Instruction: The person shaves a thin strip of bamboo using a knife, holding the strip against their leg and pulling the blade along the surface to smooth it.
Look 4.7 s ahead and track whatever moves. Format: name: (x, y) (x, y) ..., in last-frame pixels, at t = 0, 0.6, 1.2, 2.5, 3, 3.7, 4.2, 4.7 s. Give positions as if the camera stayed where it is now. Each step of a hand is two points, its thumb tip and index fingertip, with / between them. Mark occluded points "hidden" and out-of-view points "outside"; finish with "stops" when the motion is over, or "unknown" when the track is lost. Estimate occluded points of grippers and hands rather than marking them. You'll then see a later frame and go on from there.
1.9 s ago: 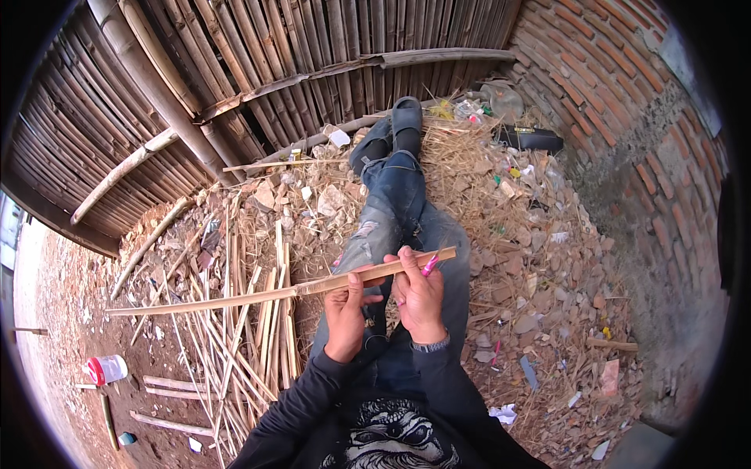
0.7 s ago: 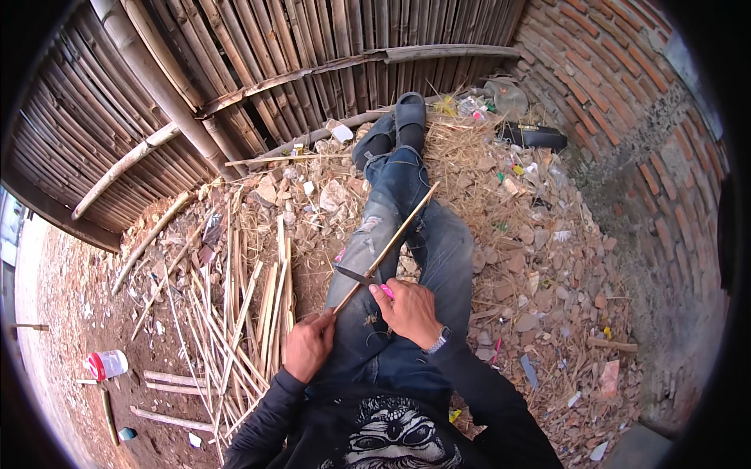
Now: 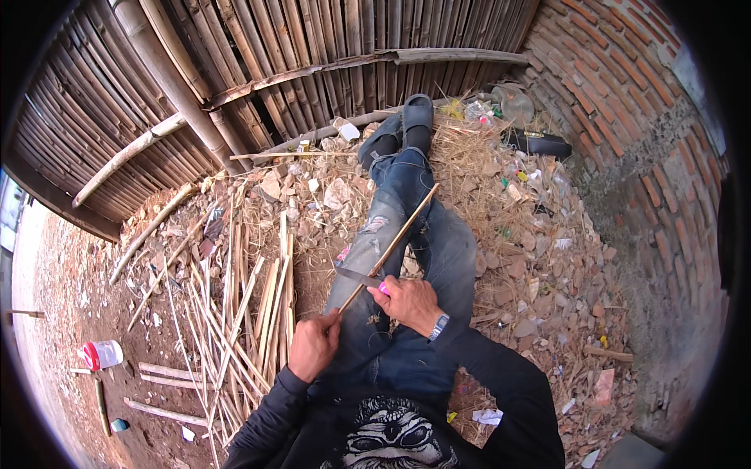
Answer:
thin bamboo strip: (351, 300) (348, 269) (340, 269) (344, 281) (346, 298) (341, 296) (313, 310) (339, 299)
knife with pink handle: (373, 283) (379, 251) (374, 256) (454, 213) (396, 249) (379, 270) (541, 193) (418, 238)
left hand: (338, 319)/(337, 316) (336, 305)/(334, 301) (326, 299)/(323, 290) (323, 324)/(320, 318) (326, 334)/(323, 327) (317, 332)/(316, 326) (281, 359)/(282, 360) (315, 332)/(316, 336)
right hand: (374, 285)/(398, 286) (375, 266)/(398, 266) (378, 268)/(388, 278) (455, 215)/(462, 239) (394, 255)/(414, 266) (381, 275)/(406, 279) (538, 186)/(534, 210) (416, 245)/(428, 262)

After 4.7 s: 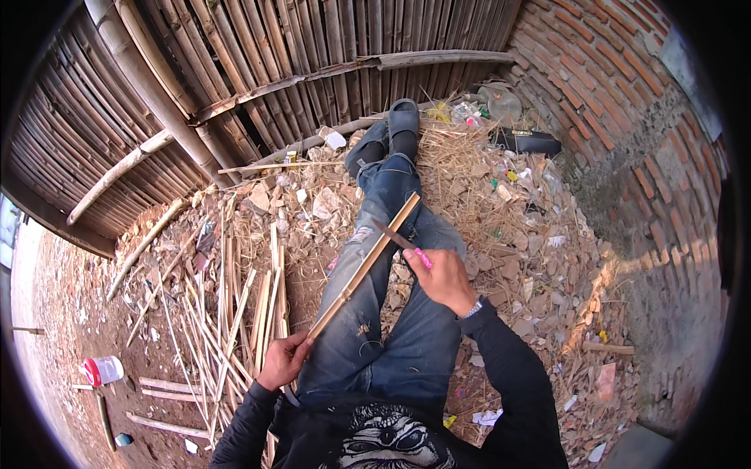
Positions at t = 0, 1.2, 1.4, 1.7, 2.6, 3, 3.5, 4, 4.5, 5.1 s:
thin bamboo strip: (333, 308) (324, 305) (318, 316) (330, 308) (332, 314) (335, 312) (329, 322) (322, 327) (319, 327) (337, 312)
knife with pink handle: (410, 246) (363, 282) (461, 217) (405, 250) (412, 231) (369, 290) (410, 241) (461, 211) (394, 255) (365, 296)
left hand: (310, 341)/(312, 345) (302, 339)/(302, 330) (289, 355)/(290, 346) (304, 350)/(303, 341) (305, 353)/(307, 341) (311, 345)/(308, 343) (305, 352)/(302, 354) (299, 356)/(298, 364) (298, 356)/(300, 367) (316, 340)/(312, 348)
right hand: (407, 253)/(421, 269) (359, 291)/(383, 299) (457, 212)/(461, 238) (400, 256)/(417, 275) (409, 236)/(418, 258) (367, 294)/(389, 304) (405, 247)/(418, 262) (455, 206)/(461, 228) (390, 261)/(409, 275) (361, 302)/(386, 313)

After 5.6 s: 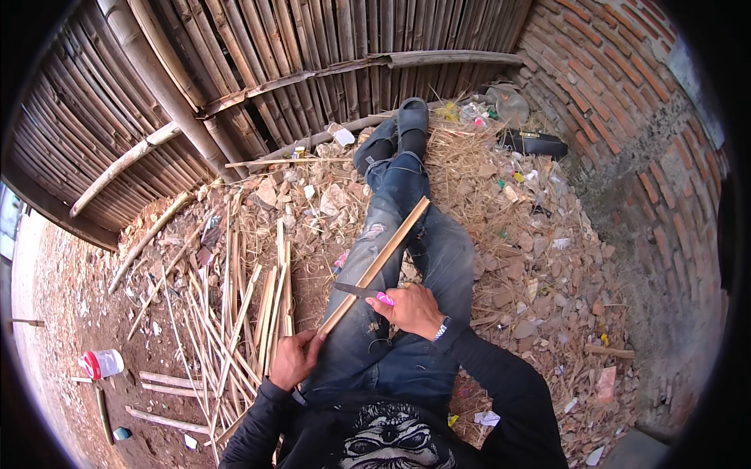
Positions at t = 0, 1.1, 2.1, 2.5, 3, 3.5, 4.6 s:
thin bamboo strip: (343, 310) (336, 304) (341, 295) stops
knife with pink handle: (373, 294) (409, 252) (413, 246) (416, 244) (396, 255) (425, 235) (392, 264)
left hand: (322, 337)/(317, 342) (295, 346)/(289, 337) (284, 344)/(281, 343) (286, 342)/(281, 342) (288, 343)/(284, 341) (293, 338)/(288, 336) (289, 344)/(291, 335)
right hand: (369, 302)/(393, 308) (411, 254)/(418, 263) (412, 249)/(413, 264) (420, 246)/(417, 267) (400, 256)/(405, 270) (428, 235)/(425, 247) (395, 266)/(403, 278)

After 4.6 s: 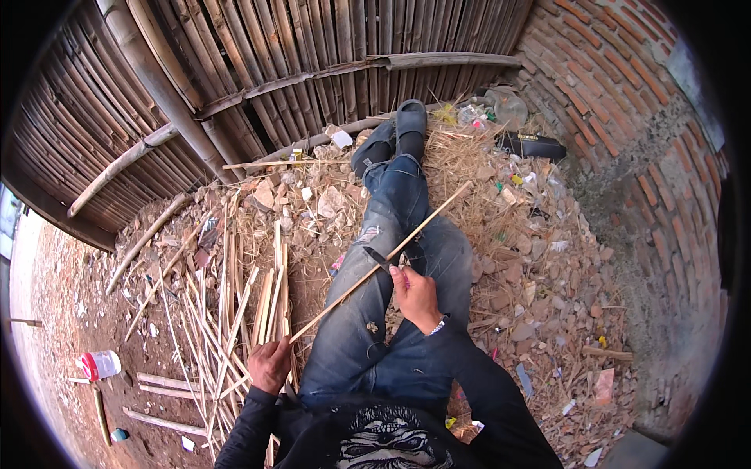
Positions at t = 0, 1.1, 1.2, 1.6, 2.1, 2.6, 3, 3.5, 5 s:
thin bamboo strip: (343, 297) (341, 294) (341, 295) (341, 296) (345, 302) (350, 304) (344, 300) (341, 304) (333, 314)
knife with pink handle: (390, 267) (395, 253) (421, 231) (393, 267) (390, 265) (389, 261) (457, 214) (384, 259) (438, 214)
right hand: (393, 269)/(400, 281) (399, 254)/(403, 269) (420, 233)/(419, 252) (395, 266)/(399, 279) (388, 269)/(399, 279) (385, 265)/(406, 267) (457, 205)/(448, 238) (380, 264)/(399, 269) (441, 216)/(444, 229)

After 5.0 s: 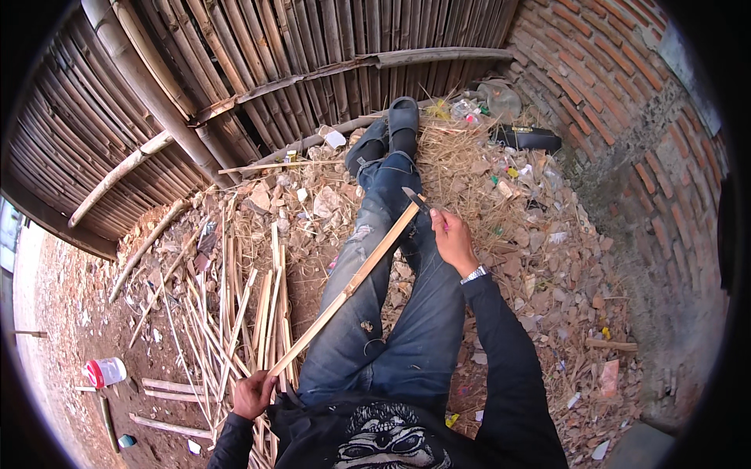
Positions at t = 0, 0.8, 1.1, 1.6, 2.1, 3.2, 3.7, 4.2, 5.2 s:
thin bamboo strip: (329, 314) (333, 309) (335, 306) (337, 303) (339, 296) (373, 325) (386, 337) (365, 303) (346, 286)
knife with pink handle: (428, 210) (378, 264) (371, 281) (383, 248) (350, 306) (525, 220) (531, 227) (492, 217) (404, 235)
left hand: (273, 379)/(272, 381) (284, 369)/(281, 366) (293, 366)/(290, 364) (287, 364)/(281, 353) (301, 362)/(298, 361) (318, 368)/(305, 363) (336, 377)/(329, 369) (311, 349)/(301, 337) (312, 324)/(303, 313)
right hand: (431, 212)/(435, 225) (381, 268)/(388, 292) (373, 280)/(385, 303) (368, 260)/(389, 266) (354, 307)/(366, 308) (499, 225)/(508, 217) (499, 234)/(511, 233) (496, 228)/(480, 244) (411, 236)/(416, 256)

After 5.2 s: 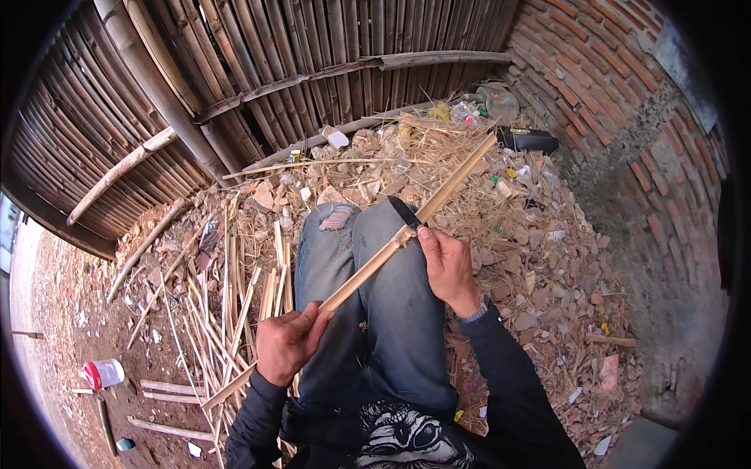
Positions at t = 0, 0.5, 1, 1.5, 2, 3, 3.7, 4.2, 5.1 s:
thin bamboo strip: (360, 278) (362, 278) (362, 287) (361, 290) (368, 283) (368, 281) (373, 277) (373, 283) (384, 279)
knife with pink handle: (418, 227) (466, 187) (454, 190) (409, 247) (429, 239) (456, 230) (464, 255) (429, 249) (446, 234)
left hand: (326, 316)/(317, 305) (328, 318)/(320, 309) (328, 325)/(328, 336) (326, 325)/(335, 338) (335, 324)/(323, 312) (342, 322)/(329, 311) (343, 320)/(332, 313) (347, 326)/(335, 314) (352, 321)/(348, 315)
right hand: (425, 227)/(429, 248) (471, 191)/(467, 222) (459, 193)/(456, 214) (419, 240)/(432, 266) (414, 250)/(429, 257) (425, 241)/(432, 225) (438, 272)/(439, 277) (414, 247)/(423, 239) (445, 240)/(443, 248)

